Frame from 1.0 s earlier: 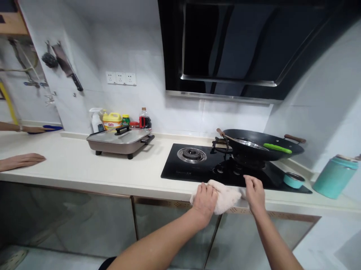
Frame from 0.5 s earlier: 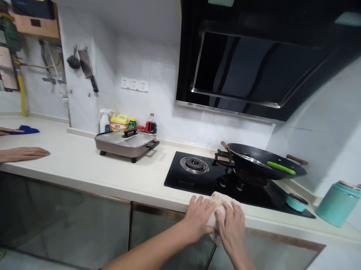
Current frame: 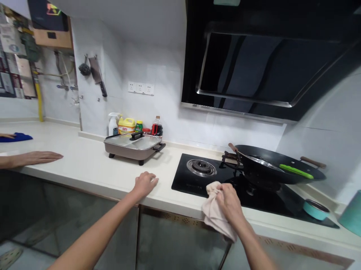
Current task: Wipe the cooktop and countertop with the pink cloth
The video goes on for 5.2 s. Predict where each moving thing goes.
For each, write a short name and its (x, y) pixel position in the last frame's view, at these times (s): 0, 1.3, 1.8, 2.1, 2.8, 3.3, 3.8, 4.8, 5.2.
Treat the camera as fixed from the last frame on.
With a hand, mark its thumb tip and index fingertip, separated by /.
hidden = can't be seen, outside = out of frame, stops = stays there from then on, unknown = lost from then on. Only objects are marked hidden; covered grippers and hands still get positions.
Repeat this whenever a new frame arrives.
pink cloth: (217, 210) (181, 177) (187, 187) (228, 200) (208, 188) (216, 179) (218, 178) (229, 175) (236, 175)
left hand: (159, 181)/(158, 180) (153, 178)/(151, 180) (152, 179)/(150, 180) (151, 180)/(149, 180) (150, 181)/(147, 180) (150, 179)/(148, 180) (149, 180)/(147, 181) (150, 178)/(146, 179) (148, 177)/(145, 179)
right hand: (220, 193)/(217, 190) (176, 175)/(177, 171) (182, 190)/(184, 183) (225, 197)/(223, 191) (205, 184)/(206, 182) (210, 174)/(210, 169) (225, 183)/(220, 176) (235, 181)/(229, 175) (243, 179)/(239, 178)

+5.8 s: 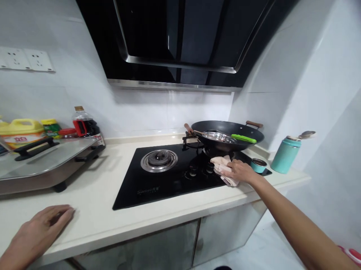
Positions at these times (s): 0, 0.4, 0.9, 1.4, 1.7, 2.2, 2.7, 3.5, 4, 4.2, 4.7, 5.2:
pink cloth: (225, 170) (223, 173) (201, 192) (201, 186) (188, 199) (174, 168) (200, 163) (196, 158) (185, 154) (175, 164) (140, 190) (200, 191)
right hand: (221, 172)/(225, 169) (219, 172)/(222, 165) (201, 190)/(199, 184) (195, 182)/(199, 178) (183, 192)/(185, 187) (168, 167)/(169, 162) (198, 168)/(199, 159) (203, 168)/(197, 157) (184, 162)/(182, 156) (175, 172)/(174, 164) (136, 204)/(140, 194) (203, 200)/(202, 188)

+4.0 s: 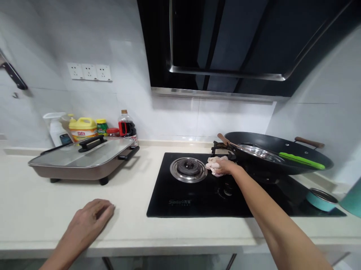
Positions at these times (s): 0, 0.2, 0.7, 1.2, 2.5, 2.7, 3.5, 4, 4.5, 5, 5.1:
pink cloth: (216, 166) (205, 175) (173, 199) (240, 215) (271, 202) (255, 185) (263, 184) (237, 175) (231, 177) (222, 173) (219, 173)
right hand: (215, 175)/(212, 167) (206, 184)/(204, 175) (169, 214)/(172, 203) (244, 228)/(243, 212) (266, 196)/(264, 190) (252, 183)/(250, 178) (235, 182)/(234, 179) (236, 187)/(234, 190) (237, 190)/(232, 180) (229, 184)/(223, 174) (222, 181)/(218, 169)

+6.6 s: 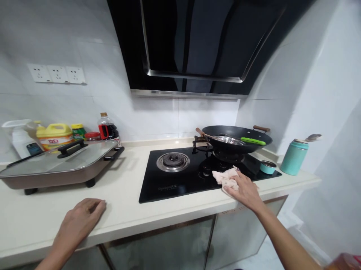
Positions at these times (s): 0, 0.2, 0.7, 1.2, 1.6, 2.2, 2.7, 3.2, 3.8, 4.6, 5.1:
pink cloth: (228, 180) (213, 180) (178, 176) (158, 187) (166, 209) (213, 181) (163, 196) (128, 214) (223, 186) (209, 184) (177, 182)
right hand: (225, 187)/(228, 180) (208, 188)/(213, 182) (177, 185)/(180, 175) (149, 204)/(153, 189) (170, 226)/(169, 211) (211, 188)/(212, 177) (155, 211)/(159, 198) (125, 232)/(130, 213) (226, 186)/(225, 184) (201, 191)/(205, 184) (166, 187)/(170, 181)

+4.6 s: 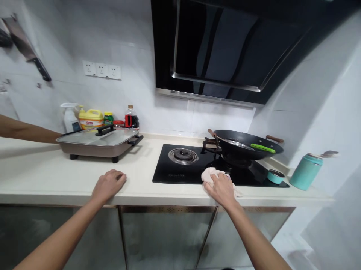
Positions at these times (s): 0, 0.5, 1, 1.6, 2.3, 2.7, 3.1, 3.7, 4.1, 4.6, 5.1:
pink cloth: (214, 178) (186, 171) (163, 187) (252, 189) (252, 193) (249, 197) (210, 196) (143, 195) (133, 199) (137, 201) (170, 198)
left hand: (124, 175)/(124, 179) (124, 176)/(124, 178) (121, 174)/(120, 178) (123, 174)/(121, 177) (122, 174)/(121, 177) (125, 174)/(123, 177) (125, 176)/(125, 178) (123, 173)/(125, 175) (123, 191)/(127, 180) (143, 216)/(144, 185) (174, 207)/(178, 195)
right hand: (206, 183)/(211, 179) (175, 174)/(179, 170) (159, 195)/(160, 188) (251, 190)/(250, 187) (265, 201)/(251, 187) (252, 204)/(248, 186) (214, 200)/(208, 187) (142, 197)/(137, 191) (120, 210)/(116, 187) (192, 181)/(191, 178) (196, 186)/(196, 179)

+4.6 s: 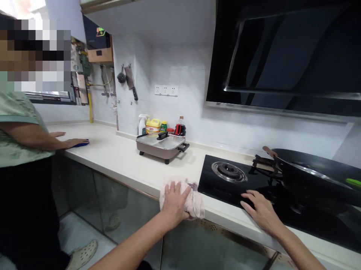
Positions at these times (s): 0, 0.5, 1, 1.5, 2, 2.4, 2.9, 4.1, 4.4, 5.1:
pink cloth: (183, 201) (215, 211) (153, 187) (141, 181) (197, 204) (227, 219) (161, 181) (204, 156) (212, 158) (220, 182)
left hand: (188, 218)/(191, 188) (219, 222)/(224, 211) (149, 199)/(152, 182) (137, 192)/(145, 176) (200, 221)/(207, 201) (217, 227)/(231, 217) (163, 183)/(164, 171) (206, 152)/(205, 153) (215, 157)/(213, 154) (233, 187)/(230, 180)
right hand: (241, 201)/(239, 196) (245, 208)/(245, 200) (244, 208)/(244, 200) (243, 206)/(243, 200) (243, 203)/(242, 198) (243, 204)/(242, 199) (241, 206)/(241, 199) unknown

